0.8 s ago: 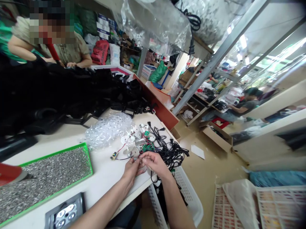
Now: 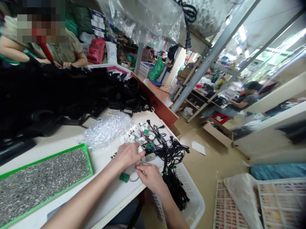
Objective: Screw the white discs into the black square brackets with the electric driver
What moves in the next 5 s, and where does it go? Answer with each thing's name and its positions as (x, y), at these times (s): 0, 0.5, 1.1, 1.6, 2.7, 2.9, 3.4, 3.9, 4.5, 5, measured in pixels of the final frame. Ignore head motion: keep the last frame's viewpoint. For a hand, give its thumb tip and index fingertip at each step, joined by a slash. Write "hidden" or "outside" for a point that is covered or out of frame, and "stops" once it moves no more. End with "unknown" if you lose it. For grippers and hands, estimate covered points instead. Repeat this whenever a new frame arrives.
white disc wired to circuit boards: (134, 164) (127, 165) (133, 175) (130, 173) (130, 173) (130, 173) (130, 173) (128, 173) (131, 168) (132, 164)
left hand: (143, 151)/(139, 153) (132, 156)/(133, 141) (132, 168)/(130, 176) (142, 151)/(138, 145) (134, 151)/(136, 150) (137, 155)/(137, 150) (128, 159)/(125, 152) (118, 179)/(120, 174) (128, 164)/(128, 154) (131, 153)/(133, 154)
right hand: (138, 170)/(135, 171) (141, 166)/(136, 164) (142, 175)/(138, 171) (141, 174)/(138, 172) (137, 152)/(135, 141) (138, 152)/(136, 145) (140, 152)/(139, 145) (122, 157)/(126, 153) (142, 163)/(141, 152) (142, 170)/(142, 164)

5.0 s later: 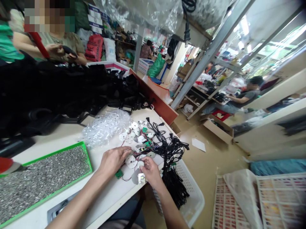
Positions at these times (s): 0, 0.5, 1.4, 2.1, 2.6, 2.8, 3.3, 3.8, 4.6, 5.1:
bundled black power cord: hidden hidden (161, 157) (165, 158) (195, 148) (204, 161) (138, 147) (142, 141) (145, 147) (139, 169)
left hand: (130, 151)/(132, 151) (123, 161)/(126, 160) (129, 145)/(137, 139) (134, 152)/(135, 150) (128, 134)/(129, 134) (126, 144)/(127, 145) (130, 146)/(133, 143) (134, 146)/(135, 141) (135, 144)/(138, 145) (130, 146)/(132, 147)
right hand: (142, 167)/(141, 161) (145, 161)/(140, 158) (158, 142)/(159, 134) (163, 150)/(166, 150) (195, 152)/(190, 151) (193, 153)/(190, 147) (134, 151)/(138, 151) (144, 140)/(142, 139) (145, 147)/(143, 144) (140, 174)/(138, 169)

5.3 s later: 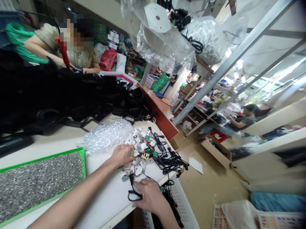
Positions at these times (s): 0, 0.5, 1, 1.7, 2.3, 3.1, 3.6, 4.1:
white disc with wired motor: hidden hidden hidden hidden hidden (140, 178) (137, 177) (140, 163)
bundled black power cord: (136, 195) (134, 211) stops
left hand: (133, 157)/(134, 149) (133, 156)/(132, 153) (135, 177)/(138, 172) (127, 178)/(133, 174) (135, 168)/(132, 172) (124, 159)/(126, 159) (125, 160)/(127, 162) (127, 161)/(133, 158)
right hand: (133, 207)/(134, 188) (141, 160)/(138, 160) (141, 156)/(141, 156) (148, 158)/(145, 158) (142, 163)/(142, 168) (139, 168)/(135, 170) (138, 167)/(134, 167) (141, 155)/(139, 158)

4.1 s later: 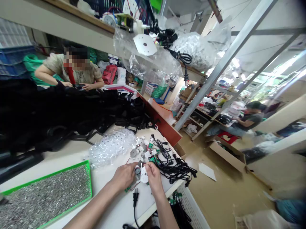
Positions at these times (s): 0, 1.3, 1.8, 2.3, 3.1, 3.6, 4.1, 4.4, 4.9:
white disc with wired motor: (144, 174) (152, 190) (177, 172) (130, 215) (101, 226) outside outside outside outside
left hand: (132, 172)/(138, 169) (142, 180)/(147, 180) (137, 159)/(139, 154) outside/(126, 199) (94, 227)/(101, 222) outside outside outside outside
right hand: (145, 164)/(143, 168) (146, 178)/(149, 176) (179, 167)/(177, 170) (136, 190)/(141, 179) outside outside outside outside outside

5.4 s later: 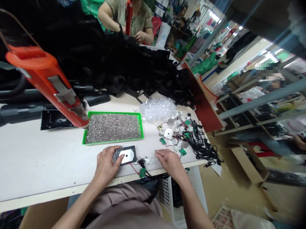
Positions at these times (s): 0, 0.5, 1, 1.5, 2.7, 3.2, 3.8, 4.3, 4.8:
orange electric screwdriver: (50, 86) (50, 86) (50, 86) (50, 86) (50, 86) (142, 101) (157, 127) (159, 128) (160, 129)
left hand: (122, 154)/(121, 149) (122, 155)/(121, 148) (122, 155)/(121, 149) (121, 156)/(121, 149) (117, 129)/(117, 125) (115, 125)/(118, 125) (121, 149)/(122, 150) (122, 150)/(123, 152) (123, 152)/(124, 154)
right hand: (158, 154)/(154, 152) (145, 151)/(139, 148) (131, 155)/(133, 148) (127, 156)/(125, 152) (132, 105)/(130, 88) (108, 121)/(102, 102) (133, 137)/(124, 118) (134, 139)/(128, 121) (135, 142)/(128, 124)

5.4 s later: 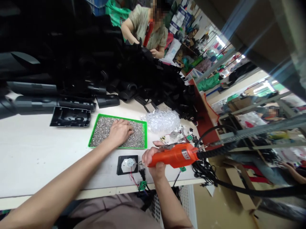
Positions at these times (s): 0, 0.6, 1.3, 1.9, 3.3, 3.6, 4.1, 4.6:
orange electric screwdriver: (173, 156) (156, 155) (197, 162) (175, 150) (165, 162) (180, 136) (163, 135) (164, 139)
left hand: (133, 130)/(133, 131) (130, 146)/(131, 146) (119, 150)/(119, 165) (122, 153)/(122, 167) (130, 160)/(131, 162) (124, 139)/(120, 140) (120, 146)/(120, 146) (120, 152)/(120, 152)
right hand: (161, 165)/(154, 146) (138, 164)/(138, 152) (177, 165)/(171, 142) (156, 159)/(149, 142) (143, 168)/(143, 151) (158, 137)/(153, 127) (140, 136)/(135, 138) (138, 144)/(134, 136)

